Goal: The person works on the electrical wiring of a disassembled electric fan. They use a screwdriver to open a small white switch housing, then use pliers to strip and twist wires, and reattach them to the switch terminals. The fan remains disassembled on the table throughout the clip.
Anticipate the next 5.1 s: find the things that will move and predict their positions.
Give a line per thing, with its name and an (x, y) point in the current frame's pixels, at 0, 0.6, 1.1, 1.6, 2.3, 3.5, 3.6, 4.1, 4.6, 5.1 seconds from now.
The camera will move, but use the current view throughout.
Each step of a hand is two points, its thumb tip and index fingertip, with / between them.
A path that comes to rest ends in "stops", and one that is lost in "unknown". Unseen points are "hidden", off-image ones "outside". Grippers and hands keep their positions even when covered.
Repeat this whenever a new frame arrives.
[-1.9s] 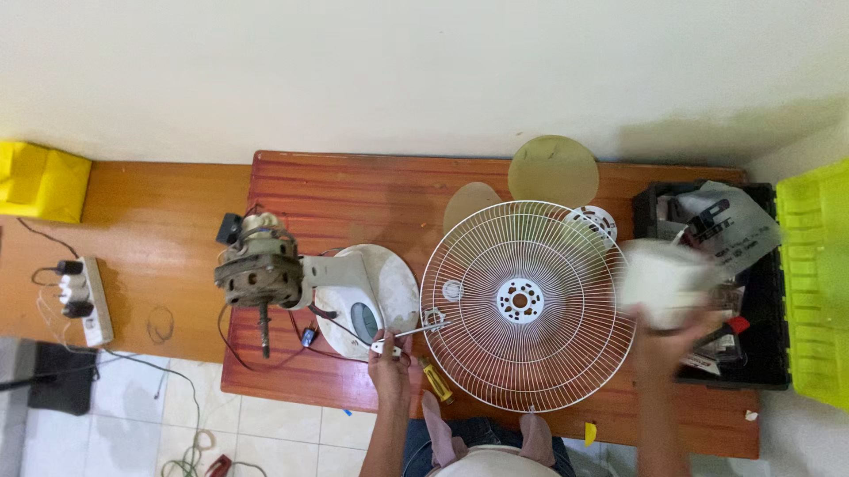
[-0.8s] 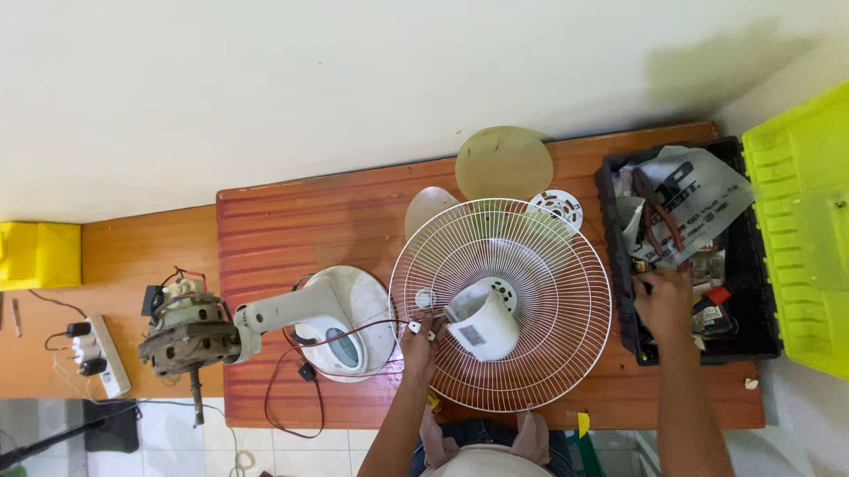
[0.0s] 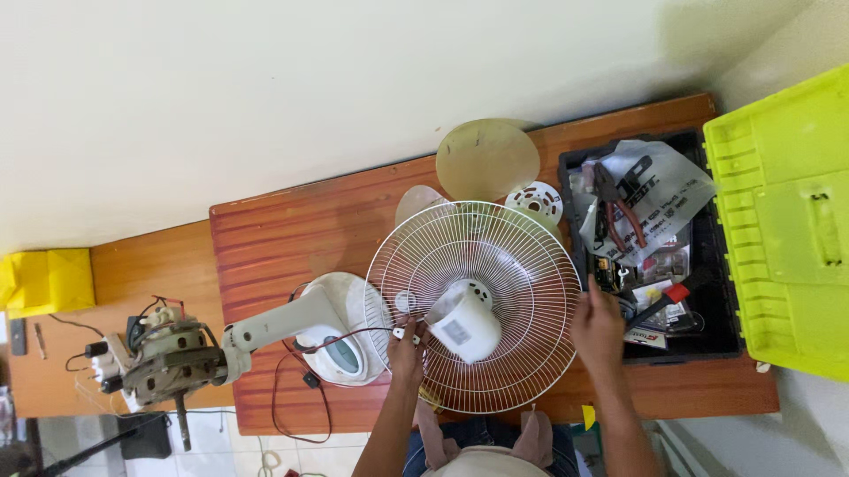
translucent printed plastic bag: (650, 196) (646, 193) (673, 194) (662, 217) stops
stars-and-stripes screwdriver: hidden hidden hidden hidden hidden (609, 290) (633, 281) (726, 293) (642, 307) (651, 314)
white inline switch with cord: (406, 335) (401, 335) (402, 335) (401, 333) (402, 334) (394, 349) (398, 356) (377, 378) (402, 364) (406, 360)
black tool with red collar: (661, 305) (661, 305) (661, 305) (654, 293) (633, 317) (660, 251) stops
left hand: (410, 321)/(409, 317) (411, 322)/(409, 318) (408, 321)/(408, 317) (407, 321)/(405, 315) (408, 322)/(408, 317) (404, 332)/(401, 322) (393, 340)/(403, 323) (401, 365)/(404, 343) (412, 358)/(415, 338) (430, 359)/(419, 334)
right hand: (584, 295)/(595, 277) (625, 227)/(633, 223) (694, 235)/(701, 232) (603, 320)/(603, 280) (664, 310)/(646, 279) (614, 299)/(612, 278) (622, 290)/(629, 273) (758, 294)/(741, 281) (630, 306)/(633, 295) (633, 299)/(639, 292)

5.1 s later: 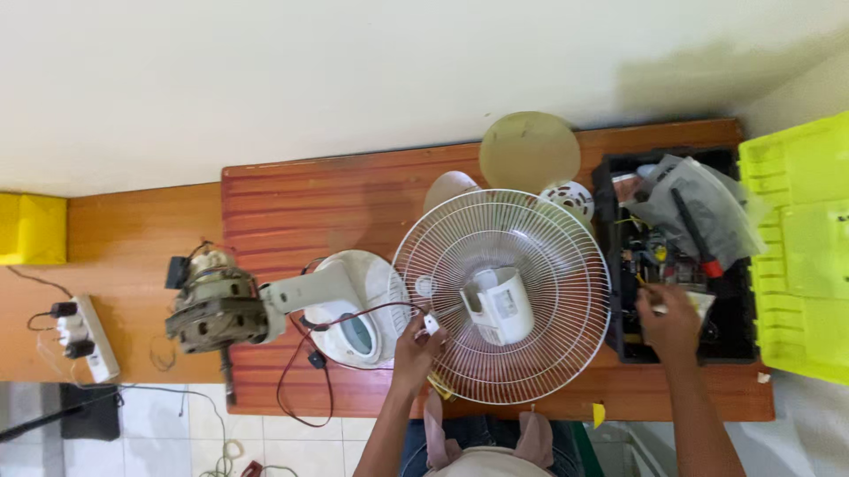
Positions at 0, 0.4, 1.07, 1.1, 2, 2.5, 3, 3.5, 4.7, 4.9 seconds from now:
stars-and-stripes screwdriver: (657, 306) (550, 341) (447, 369) (448, 369) (429, 363) (488, 347) (462, 355) (309, 392) (360, 341) (394, 324)
white inline switch with cord: (431, 325) (419, 325) (419, 325) (419, 325) (419, 325) (419, 325) (385, 330) (200, 379) (286, 357) (320, 343)
left hand: (441, 332)/(429, 308) (441, 341)/(435, 313) (386, 359)/(394, 347) (383, 357)/(391, 345) (387, 347)/(414, 345) (439, 314)/(446, 306) (426, 322)/(421, 300) (283, 357)/(285, 325) (350, 325)/(348, 305) (378, 314)/(352, 291)
right hand: (641, 291)/(648, 285) (543, 333)/(543, 325) (476, 373)/(475, 352) (477, 374)/(476, 354) (450, 383)/(454, 352) (486, 370)/(484, 351) (463, 378)/(467, 355) (318, 409)/(314, 384) (373, 358)/(361, 339) (400, 329)/(392, 313)

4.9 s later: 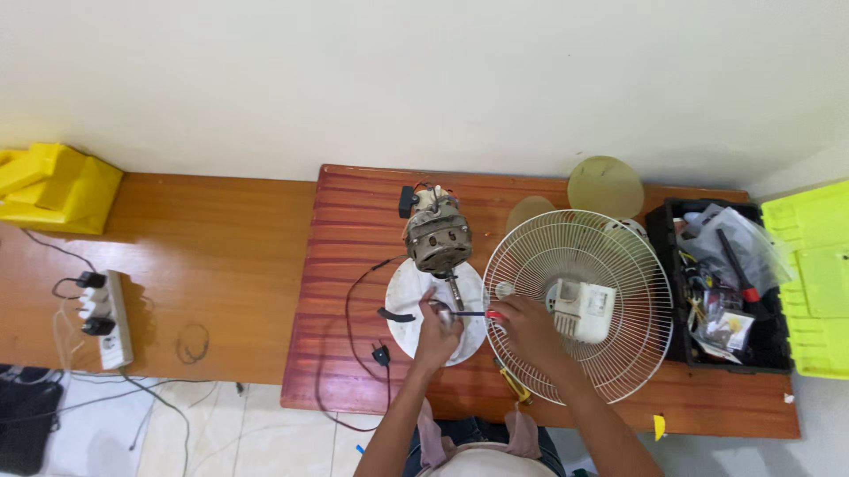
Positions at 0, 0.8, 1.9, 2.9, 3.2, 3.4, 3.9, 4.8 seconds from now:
stars-and-stripes screwdriver: (494, 314) (501, 319) (477, 307) (473, 319) (477, 317) (479, 320) (478, 318) (478, 307)
white inline switch with cord: (444, 315) hidden (386, 262) (387, 264) (390, 274) (402, 281) (397, 277) (401, 286)
white fan stand with exposed motor: (436, 274) (409, 218) (421, 210) stops
left hand: (460, 313)/(437, 289) (428, 249)/(392, 221) (422, 305)/(417, 269) (414, 305)/(425, 271) (418, 308)/(428, 276) (419, 312)/(432, 279) (422, 310)/(430, 283) (426, 318)/(424, 286)
right hand: (499, 320)/(493, 304) (505, 330)/(507, 314) (498, 335)/(488, 308) (473, 334)/(469, 309) (485, 325)/(474, 306) (478, 321)/(466, 314) (494, 311)/(484, 298) (492, 301)/(499, 269)

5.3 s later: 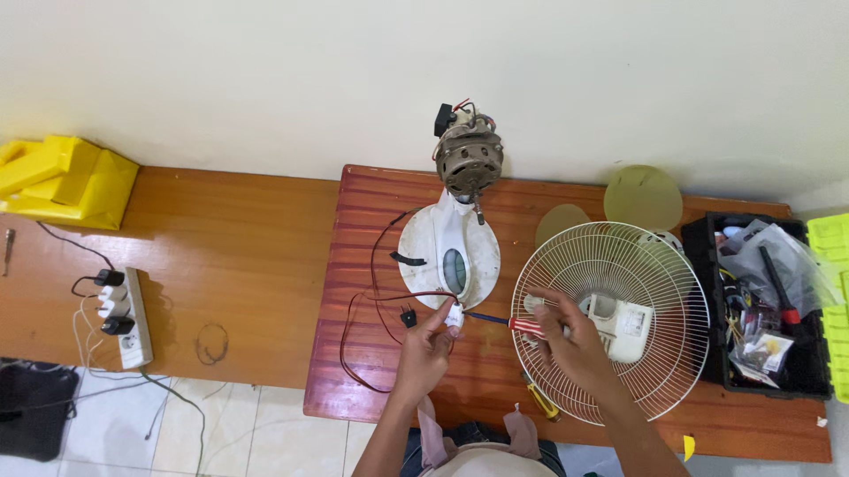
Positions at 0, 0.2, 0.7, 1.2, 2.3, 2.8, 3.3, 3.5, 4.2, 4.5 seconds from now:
stars-and-stripes screwdriver: (515, 323) (516, 327) (512, 334) (521, 326) (476, 322) (487, 357) (479, 353) (473, 351) (481, 350) (495, 347)
white inline switch with cord: (454, 317) (457, 315) (453, 314) (461, 316) (438, 323) (418, 316) (425, 316) (425, 316) (436, 317) (445, 321)
left hand: (455, 331)/(455, 297) (456, 331)/(455, 297) (453, 327)/(453, 295) (462, 331)/(461, 298) (437, 333)/(434, 307) (417, 325)/(413, 295) (426, 325)/(420, 299) (425, 326)/(423, 301) (431, 329)/(437, 305) (441, 332)/(445, 311)
right hand: (532, 326)/(531, 291) (527, 330)/(530, 291) (515, 340)/(512, 304) (514, 334)/(513, 319) (463, 322)/(467, 331) (495, 370)/(495, 347) (489, 367)/(489, 350) (480, 359)/(472, 348) (484, 347)/(483, 328) (496, 343)/(509, 303)

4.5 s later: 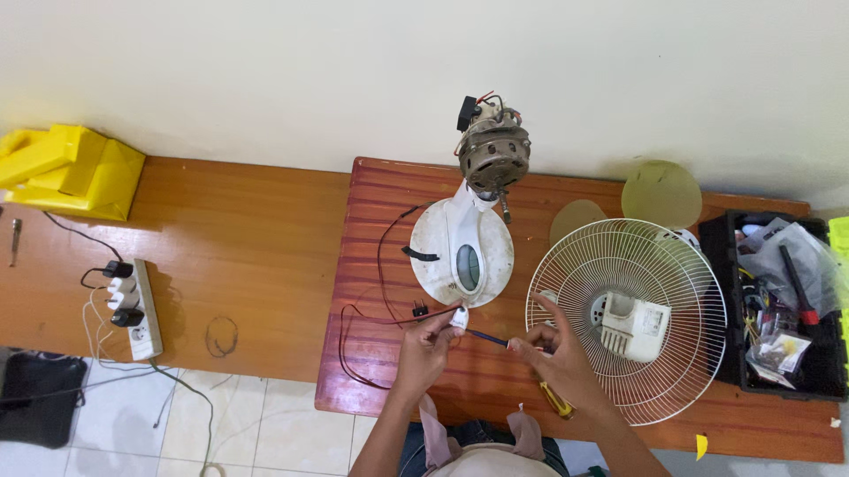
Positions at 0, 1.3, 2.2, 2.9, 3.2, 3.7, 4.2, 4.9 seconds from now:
stars-and-stripes screwdriver: (511, 344) (511, 331) (510, 333) (511, 334) (511, 333) (509, 337) (493, 321) (497, 319)
right hand: (513, 341)/(525, 300) (518, 330)/(525, 292) (515, 335)/(524, 295) (521, 328)/(524, 298) (523, 337)/(521, 299) (519, 354)/(509, 330) (476, 328)/(475, 329) (485, 319)/(494, 326)

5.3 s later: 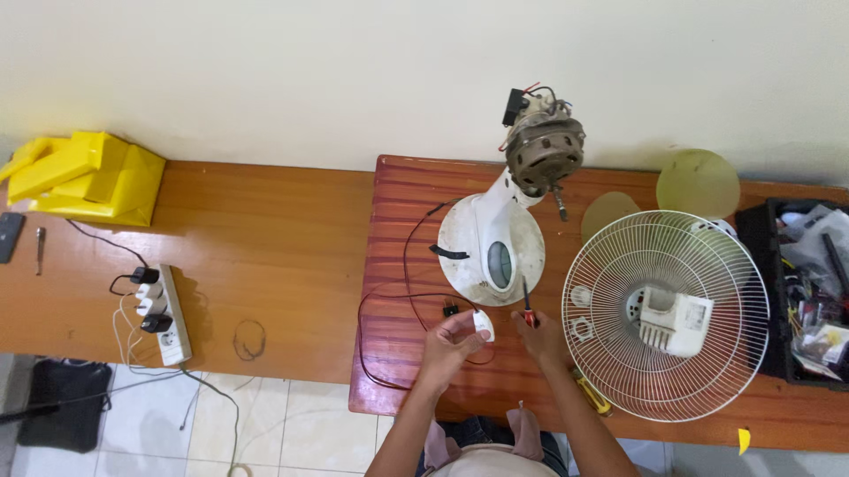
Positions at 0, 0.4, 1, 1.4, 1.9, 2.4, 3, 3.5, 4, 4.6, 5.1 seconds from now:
stars-and-stripes screwdriver: (529, 315) (529, 314) (528, 336) (533, 332) (542, 336) (518, 329) (532, 322) (551, 355) (552, 352) (554, 369) (562, 378)
white inline switch with cord: (483, 325) (480, 325) (496, 324) (494, 324) (499, 335) (496, 337) (491, 348) (496, 349) (500, 344) (499, 360) (504, 362)
left hand: (483, 334)/(477, 312) (483, 334)/(476, 316) (494, 335)/(486, 316) (489, 328)/(490, 309) (494, 341)/(494, 312) (494, 349)/(490, 319) (489, 356)/(484, 334) (496, 359)/(481, 342) (485, 359)/(472, 331) (497, 367)/(476, 340) (485, 361)/(481, 344)
right hand: (514, 313)/(519, 322) (515, 311)/(520, 317) (510, 341)/(502, 322) (517, 338)/(508, 325) (532, 335)/(521, 343) (506, 331)/(513, 337) (517, 319)/(520, 323) (518, 370)/(516, 334) (524, 359)/(518, 343) (520, 377)/(515, 356) (524, 383)/(520, 355)

